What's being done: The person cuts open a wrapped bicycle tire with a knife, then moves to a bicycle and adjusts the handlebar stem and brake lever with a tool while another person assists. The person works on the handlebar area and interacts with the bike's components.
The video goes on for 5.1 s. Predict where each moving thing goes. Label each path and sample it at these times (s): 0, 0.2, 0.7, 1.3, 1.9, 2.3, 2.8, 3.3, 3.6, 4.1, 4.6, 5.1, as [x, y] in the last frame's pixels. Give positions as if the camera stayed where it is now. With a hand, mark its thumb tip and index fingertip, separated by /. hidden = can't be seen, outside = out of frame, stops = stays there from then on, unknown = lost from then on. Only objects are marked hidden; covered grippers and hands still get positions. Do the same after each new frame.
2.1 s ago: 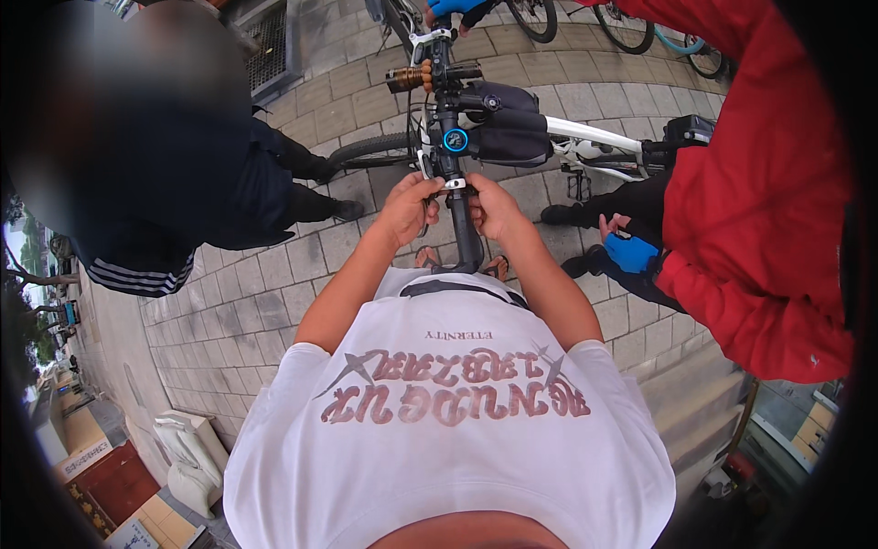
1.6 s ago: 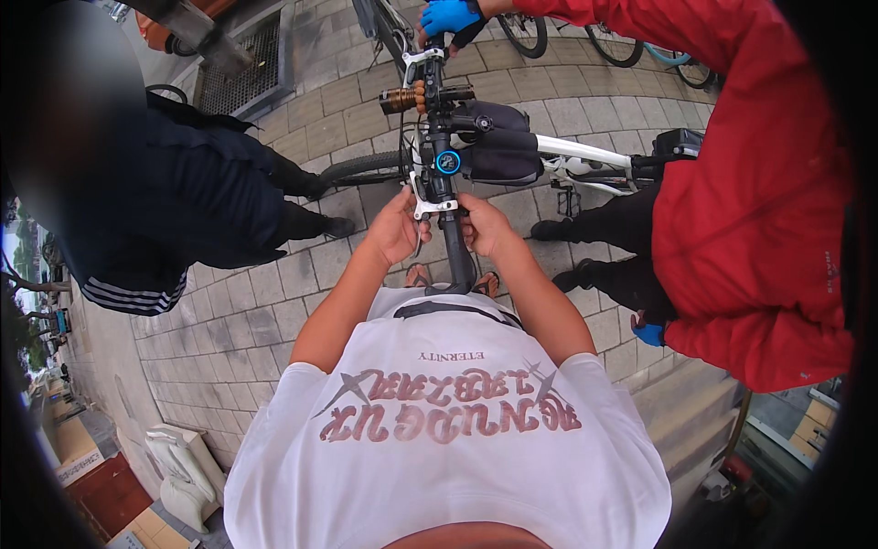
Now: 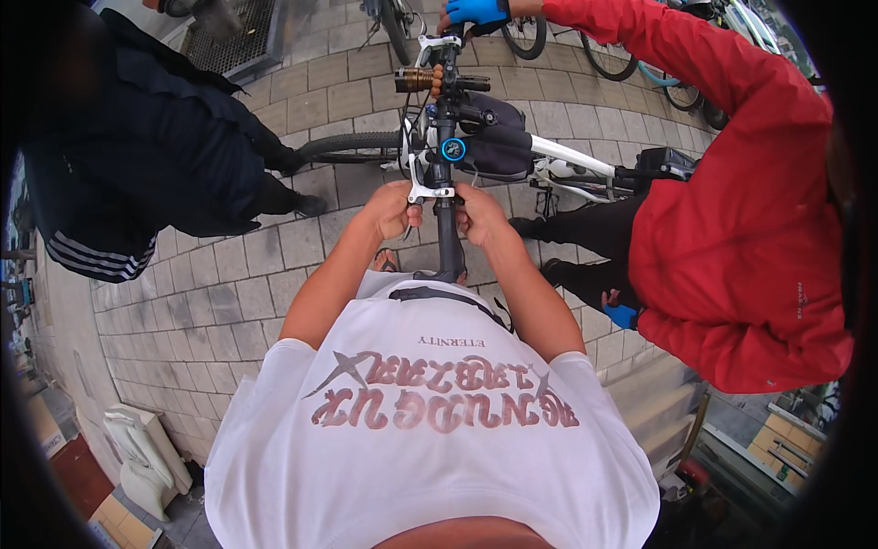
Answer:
silver L-shaped hex key: [473, 174] [472, 177] [493, 199] [487, 219] [481, 220] [509, 212] [491, 221] [491, 213] [493, 201] [490, 204] [486, 211] [493, 205]
right hand: [455, 189]/[451, 194] [454, 191]/[450, 196] [481, 193]/[476, 195] [488, 222]/[478, 208] [488, 221]/[478, 216] [488, 212]/[477, 212] [471, 223]/[464, 219] [470, 221]/[463, 216] [469, 201]/[463, 196] [465, 206]/[462, 203] [461, 206]/[457, 209] [473, 209]/[467, 202]

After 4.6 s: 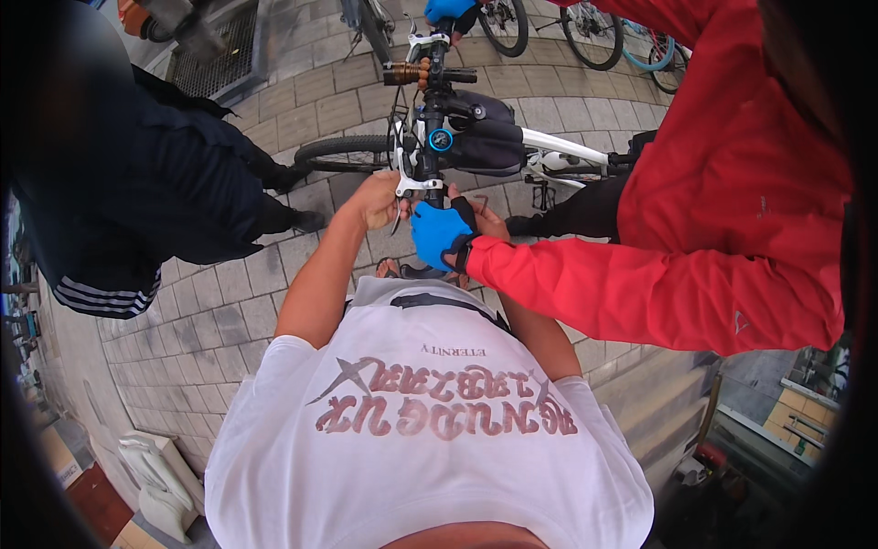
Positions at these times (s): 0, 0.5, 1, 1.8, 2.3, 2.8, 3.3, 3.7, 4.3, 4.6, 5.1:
silver L-shaped hex key: [483, 205] [490, 198] hidden hidden hidden hidden hidden hidden hidden [479, 214] [466, 186]
left hand: [410, 174]/[419, 183] [412, 181]/[423, 184] [410, 180]/[425, 183] [392, 181]/[387, 192] [374, 187]/[380, 188] [362, 208]/[371, 210] [374, 192]/[382, 198] [426, 171]/[429, 177] [431, 183]/[422, 182] stops
right hand: [457, 202]/[454, 206] [469, 204]/[463, 197] [447, 189]/[436, 177] [458, 192]/[419, 205] [455, 195]/[417, 203] [432, 202]/[402, 212] [421, 221]/[415, 232] [490, 274]/[490, 282] [484, 232]/[481, 225] [485, 214]/[478, 215] [472, 192]/[467, 184]

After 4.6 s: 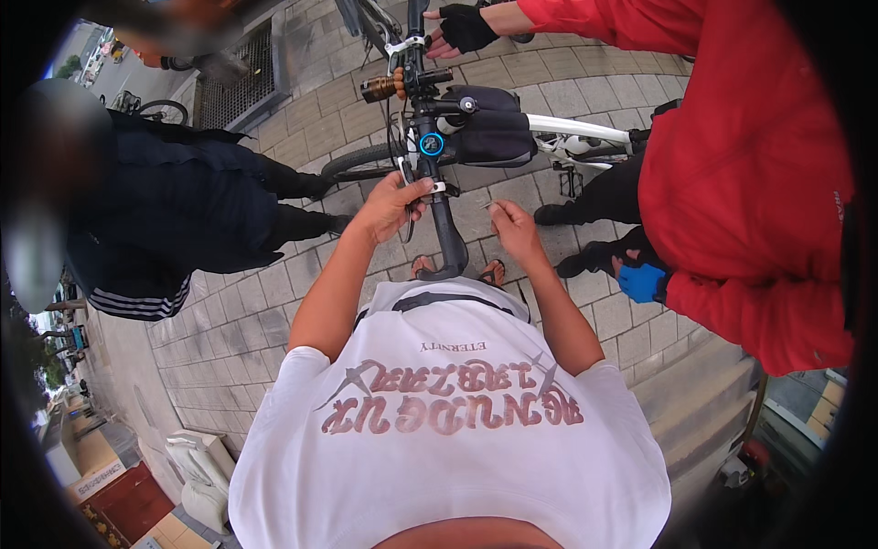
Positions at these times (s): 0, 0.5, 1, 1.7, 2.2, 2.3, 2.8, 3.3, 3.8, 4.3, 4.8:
silver L-shaped hex key: [490, 207] [469, 180] [453, 176] [457, 180] [464, 166] [460, 169] [455, 162] [464, 162] [473, 190] [481, 182] [469, 62]
left hand: [430, 180]/[423, 181] [426, 181]/[422, 180] [427, 183]/[424, 184] [430, 184]/[428, 186] [435, 184]/[430, 187] [435, 184]/[431, 187] [434, 184]/[429, 186] [435, 185]/[431, 188] [435, 189]/[429, 193] [437, 188]/[433, 186] [372, 54]/[367, 61]
right hand: [494, 207]/[489, 208] [474, 186]/[471, 179] [465, 181]/[461, 172] [457, 179]/[459, 181] [472, 177]/[472, 174] [470, 178]/[470, 170] [473, 174]/[462, 166] [480, 173]/[481, 163] [476, 209]/[486, 220] [487, 200]/[480, 198] [479, 77]/[475, 77]

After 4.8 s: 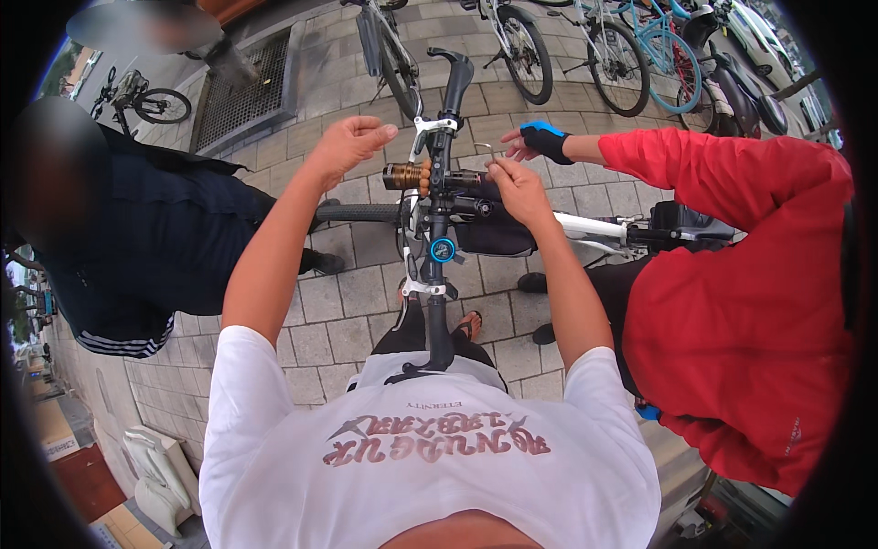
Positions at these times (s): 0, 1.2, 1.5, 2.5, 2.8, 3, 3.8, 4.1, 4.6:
silver L-shaped hex key: [488, 150] [473, 144] [474, 146] [480, 155] [479, 157] [481, 156] [483, 129] [479, 130] [470, 133]
left hand: [393, 129]/[384, 129] [461, 128]/[436, 137] [462, 128]/[433, 137] [462, 129]/[430, 132] [466, 130]/[433, 133] [465, 130]/[432, 134] [470, 131]/[445, 143] [468, 134]/[447, 145] [436, 115]/[444, 136]
right hand: [496, 169]/[491, 165] [478, 162]/[478, 167] [478, 163]/[475, 162] [479, 174]/[474, 167] [477, 166]/[478, 159] [479, 156]/[479, 149] [493, 93]/[495, 94] [472, 121]/[469, 121] [447, 169]/[451, 156]

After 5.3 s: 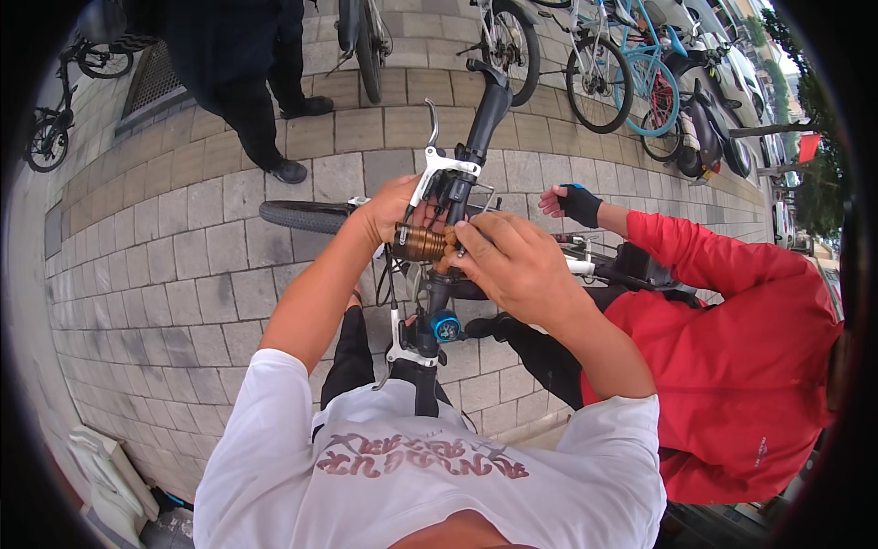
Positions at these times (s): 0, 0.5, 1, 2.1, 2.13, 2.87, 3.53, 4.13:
silver L-shaped hex key: [487, 200] [494, 163] [498, 135] [494, 192] [494, 190] [494, 190] [560, 243] hidden
white brake lever: [435, 162] [437, 161] [453, 161] [444, 163] [445, 162] [443, 167] [461, 178] [461, 178]
left hand: [435, 174]/[450, 189] [437, 183]/[449, 191] [438, 171]/[456, 191] [436, 171]/[459, 198] [438, 171]/[461, 198] [427, 172]/[450, 207] [367, 191]/[383, 199] [287, 380]/[295, 377]
right hand: [463, 263]/[466, 227] [443, 204]/[450, 186] [498, 83]/[497, 97] [516, 198]/[510, 199] [515, 202]/[510, 202] [512, 207]/[513, 191] [520, 272]/[513, 264] [415, 364]/[418, 371]

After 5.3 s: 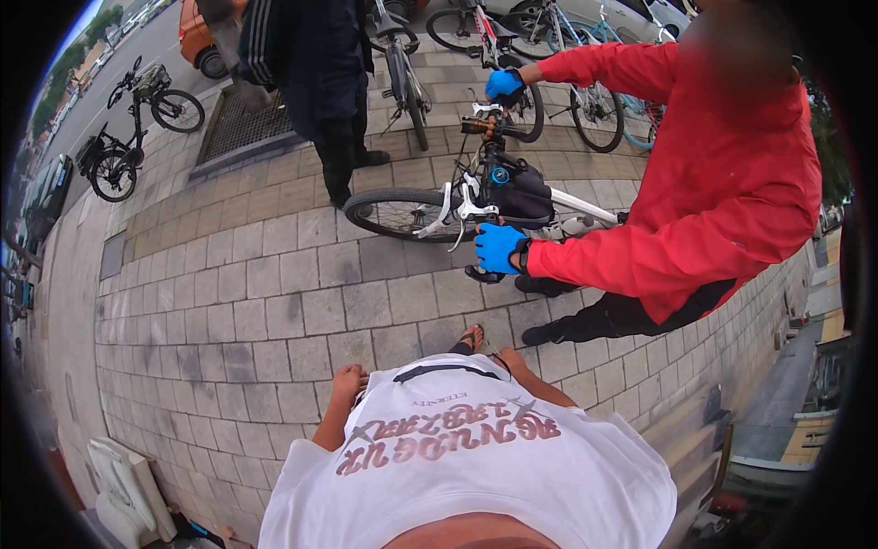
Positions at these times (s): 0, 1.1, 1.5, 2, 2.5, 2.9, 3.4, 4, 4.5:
left hand: [359, 366]/[361, 367] [361, 375]/[360, 381] [362, 375]/[362, 380] [362, 375]/[362, 380] [363, 374]/[364, 380] [365, 375]/[365, 383] [360, 366]/[360, 370] [352, 376]/[352, 378] [356, 384]/[356, 385]
right hand: [488, 359]/[499, 361] [495, 361]/[504, 365] [496, 364]/[504, 367] [496, 364]/[503, 368] [496, 367]/[502, 368] [496, 367]/[502, 370] [497, 360]/[501, 363] [545, 324]/[543, 324] [536, 219]/[531, 228]

